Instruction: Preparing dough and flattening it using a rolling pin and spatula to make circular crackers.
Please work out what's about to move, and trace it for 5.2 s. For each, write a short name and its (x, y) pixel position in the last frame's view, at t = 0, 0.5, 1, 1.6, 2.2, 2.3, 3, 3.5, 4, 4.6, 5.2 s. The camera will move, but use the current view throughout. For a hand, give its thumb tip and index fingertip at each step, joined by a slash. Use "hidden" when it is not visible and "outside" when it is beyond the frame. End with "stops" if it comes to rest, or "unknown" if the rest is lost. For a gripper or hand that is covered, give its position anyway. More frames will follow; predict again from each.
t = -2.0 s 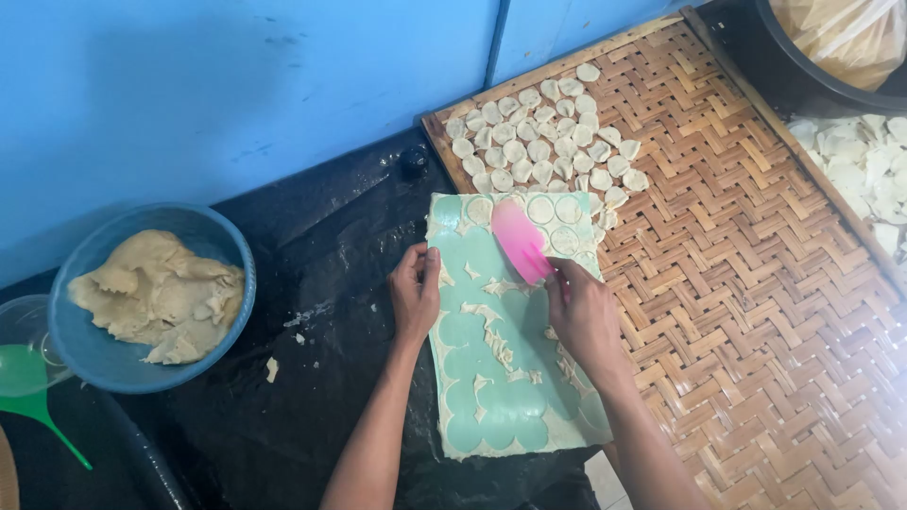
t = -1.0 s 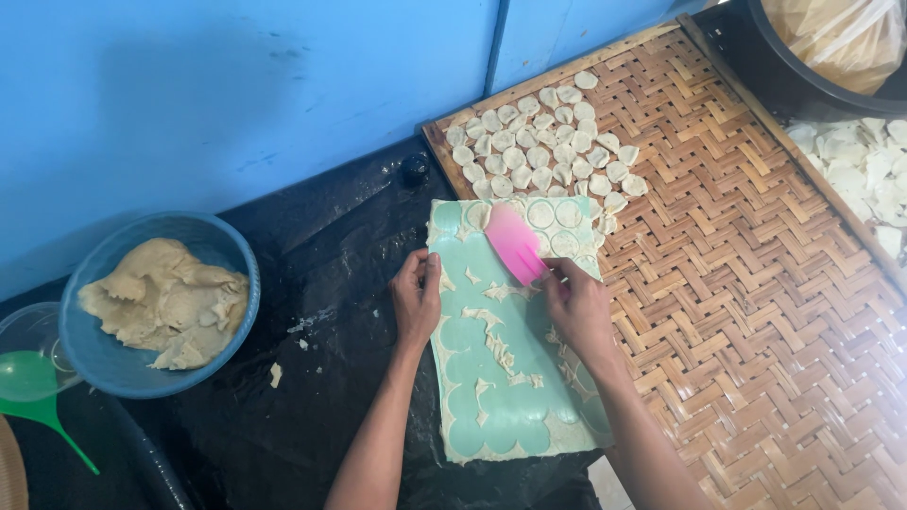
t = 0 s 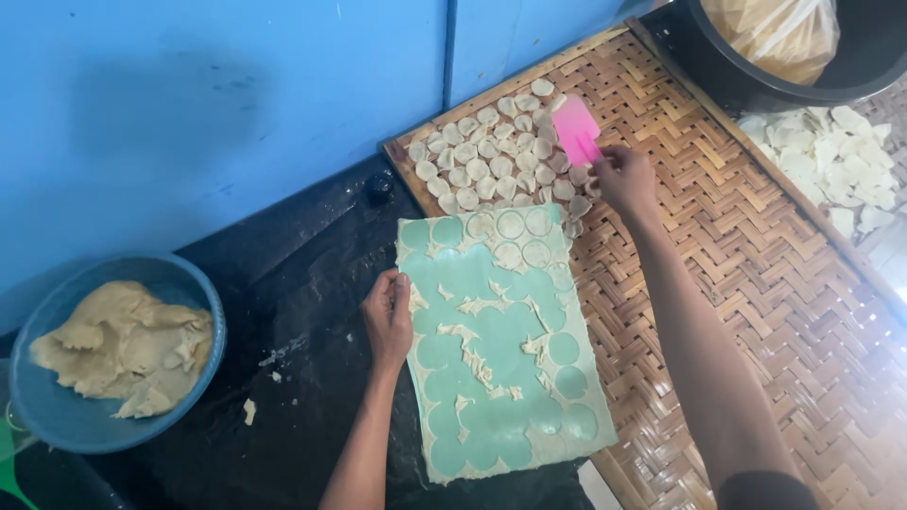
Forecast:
pink plastic spatula: (582, 144) (588, 136) (601, 134) (566, 278) (563, 309) (566, 315) (562, 290) (556, 285) (553, 285) (564, 286) (594, 157)
round dough cracker: (507, 255) (507, 255) (507, 255) (507, 255) (507, 255) (507, 255) (507, 255) (507, 255) (508, 251) (519, 243) (571, 112)
right hand: (599, 160)/(598, 153) (605, 139)/(605, 136) (622, 155)/(621, 139) (588, 298)/(588, 280) (588, 330)/(576, 307) (600, 338)/(583, 317) (582, 310)/(581, 287) (579, 304)/(579, 287) (576, 304)/(573, 292) (591, 308)/(578, 296) (607, 172)/(601, 165)

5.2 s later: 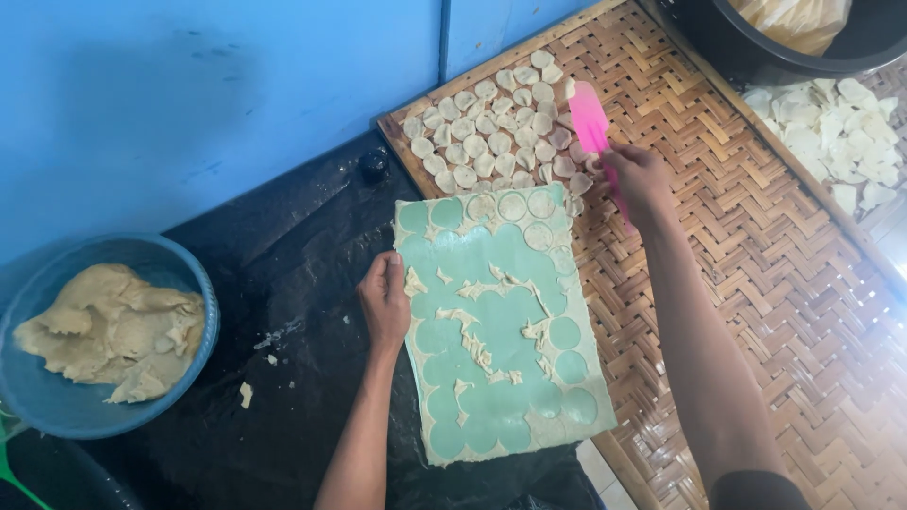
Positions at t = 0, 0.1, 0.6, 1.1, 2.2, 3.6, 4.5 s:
pink plastic spatula: (594, 136) (586, 126) (590, 126) (598, 150) (558, 249) (559, 239) (553, 238)
right hand: (607, 152)/(601, 144) (598, 141)/(595, 134) (602, 140)/(602, 132) (614, 172)/(616, 153) (578, 272)/(579, 251) (579, 262)/(578, 240) (574, 255)/(572, 237)

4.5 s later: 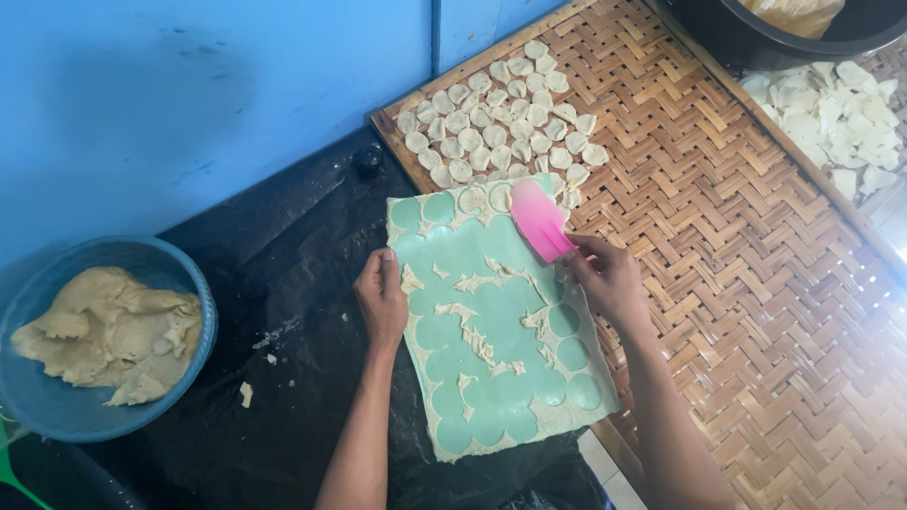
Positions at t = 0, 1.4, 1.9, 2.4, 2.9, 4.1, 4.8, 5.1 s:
pink plastic spatula: (548, 237) (545, 231) (546, 235) (495, 183) (490, 201) (593, 57) (599, 62) (595, 67)
round dough cracker: (500, 197) (497, 196) (487, 200) (450, 141) (438, 161) (575, 94) stops
right hand: (570, 253)/(568, 236) (568, 243)/(565, 228) (570, 253)/(560, 243) (504, 204)/(512, 191) (509, 214)/(503, 192) (576, 84)/(578, 79) (585, 88)/(596, 80) (586, 84)/(592, 86)

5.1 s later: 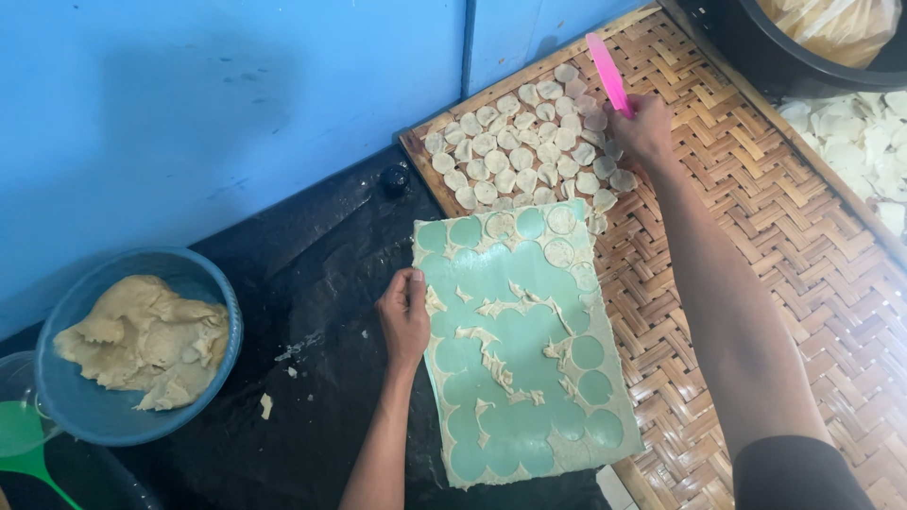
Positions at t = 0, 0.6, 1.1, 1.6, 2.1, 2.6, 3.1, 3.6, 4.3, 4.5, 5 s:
pink plastic spatula: (616, 91) (615, 182) (616, 303) (601, 301) (601, 303) (600, 293) (597, 292) (591, 293) (649, 202) (650, 194) (672, 189)
round dough cracker: (558, 252) (558, 252) (558, 252) (558, 252) (558, 252) (558, 252) (558, 252) (549, 256) (627, 162) stops
right hand: (607, 108)/(613, 109) (633, 197)/(630, 207) (627, 325)/(633, 297) (613, 320)/(616, 294) (613, 320)/(620, 296) (610, 311)/(616, 287) (613, 310)/(614, 288) (608, 310)/(610, 293) (659, 219)/(658, 205) (660, 208)/(665, 196) (684, 220)/(683, 180)

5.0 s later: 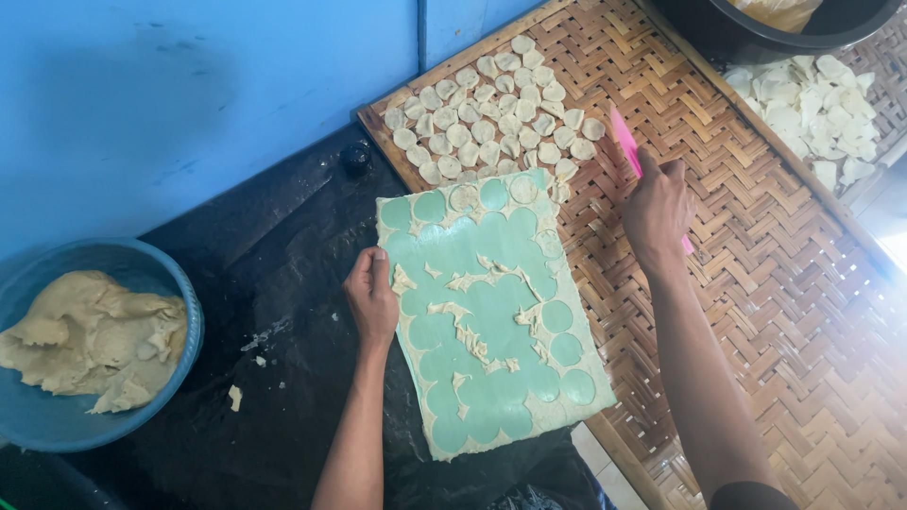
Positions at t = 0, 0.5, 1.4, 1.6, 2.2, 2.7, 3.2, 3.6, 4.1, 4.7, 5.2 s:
pink plastic spatula: (633, 156) (574, 224) (558, 234) (558, 231) (556, 228) (559, 229) (616, 188) (628, 185) (641, 190) (551, 260) (516, 239)
round dough cracker: (523, 188) (523, 188) (523, 188) (523, 188) (511, 188) (518, 187) (598, 142) stops
right hand: (645, 187)/(643, 147) (581, 255)/(582, 225) (575, 252)/(576, 225) (573, 248)/(573, 227) (570, 246)/(573, 226) (576, 252)/(578, 232) (620, 211)/(623, 192) (634, 202)/(639, 189) (654, 213)/(661, 185) (568, 281)/(570, 255) (531, 255)/(526, 227)

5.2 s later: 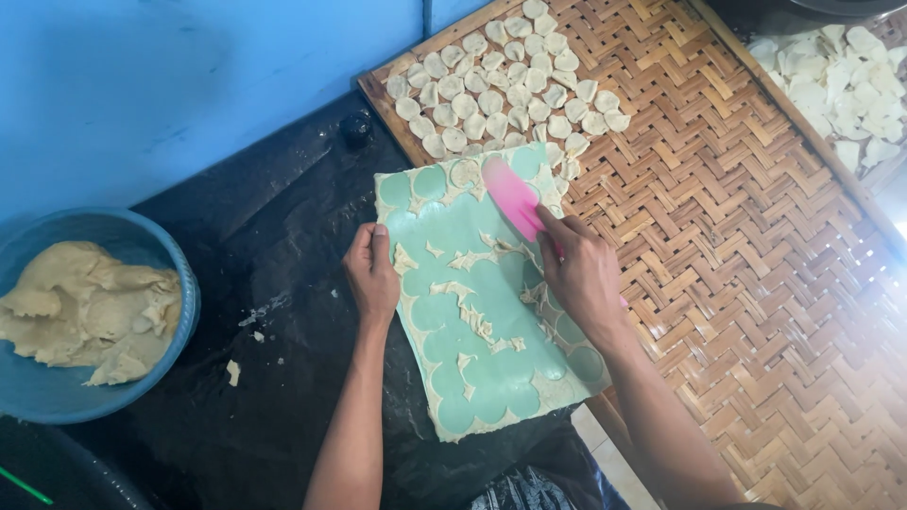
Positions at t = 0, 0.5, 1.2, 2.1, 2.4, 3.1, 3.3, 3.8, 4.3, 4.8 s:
pink plastic spatula: (529, 218) (528, 248) (509, 224) (540, 272) (544, 209) (549, 205) (568, 226) (534, 203) (526, 196) (521, 208)
right hand: (543, 235)/(539, 206) (561, 270)/(536, 241) (535, 249)/(516, 219) (560, 288)/(554, 263) (560, 229)/(558, 205) (565, 225)/(561, 203) (585, 244)/(588, 222) (554, 215)/(555, 196) (548, 207)/(542, 188) (546, 215)/(538, 199)

